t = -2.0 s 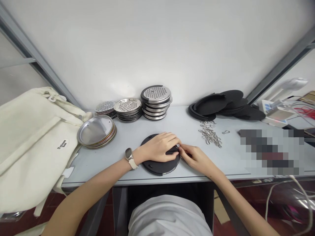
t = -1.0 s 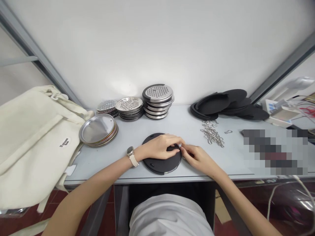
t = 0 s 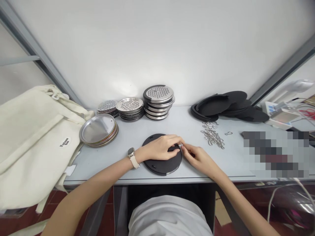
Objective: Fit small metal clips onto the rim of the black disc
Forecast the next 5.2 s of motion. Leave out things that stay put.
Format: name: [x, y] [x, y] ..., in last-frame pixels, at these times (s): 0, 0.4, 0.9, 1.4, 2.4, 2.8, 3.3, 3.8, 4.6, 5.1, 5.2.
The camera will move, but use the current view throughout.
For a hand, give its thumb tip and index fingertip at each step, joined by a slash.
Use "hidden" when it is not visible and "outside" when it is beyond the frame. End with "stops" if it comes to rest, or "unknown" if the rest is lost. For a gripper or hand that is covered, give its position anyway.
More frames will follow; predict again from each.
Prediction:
right hand: [182, 148]/[182, 156] [182, 149]/[186, 158] [182, 149]/[187, 158] [183, 148]/[187, 153] [183, 147]/[180, 152] [183, 148]/[176, 151] [182, 149]/[178, 155] [183, 150]/[176, 152] [182, 148]/[181, 155] stops

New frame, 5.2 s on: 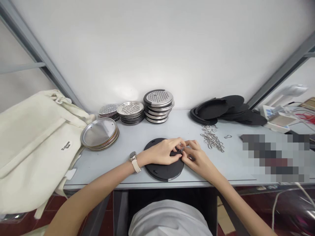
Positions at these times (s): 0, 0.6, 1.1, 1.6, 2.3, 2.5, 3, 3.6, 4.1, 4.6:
right hand: [182, 153]/[182, 160] [183, 152]/[181, 159] [183, 152]/[178, 155] [183, 153]/[181, 159] [183, 153]/[183, 160] [183, 153]/[182, 160] [184, 153]/[179, 157] [183, 152]/[181, 159] [182, 152]/[178, 157] [183, 151]/[178, 155]

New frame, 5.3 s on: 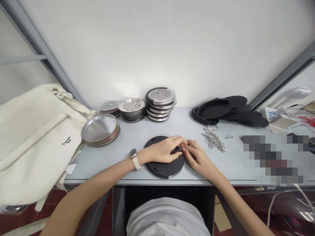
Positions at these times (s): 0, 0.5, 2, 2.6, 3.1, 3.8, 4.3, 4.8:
left hand: [180, 152]/[189, 148] [181, 153]/[189, 148] [180, 156]/[187, 139] [180, 154]/[189, 143] [180, 155]/[188, 145] [180, 154]/[187, 147] [180, 154]/[188, 147] [178, 152]/[186, 144]
right hand: [183, 150]/[178, 153] [183, 150]/[177, 150] [183, 151]/[186, 159] [183, 152]/[185, 160] [182, 152]/[186, 160] [183, 151]/[183, 158] [183, 152]/[185, 160] [184, 150]/[187, 159]

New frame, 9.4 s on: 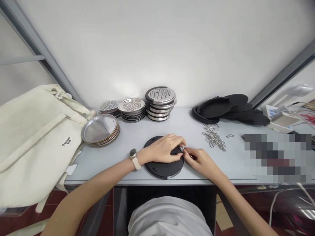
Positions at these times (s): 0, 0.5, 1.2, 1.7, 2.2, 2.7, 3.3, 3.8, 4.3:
right hand: [183, 152]/[189, 161] [183, 152]/[188, 161] [184, 152]/[181, 154] [183, 152]/[179, 153] [183, 152]/[180, 153] [184, 150]/[178, 150] [183, 150]/[181, 156] [183, 149]/[186, 160] [184, 150]/[184, 159]

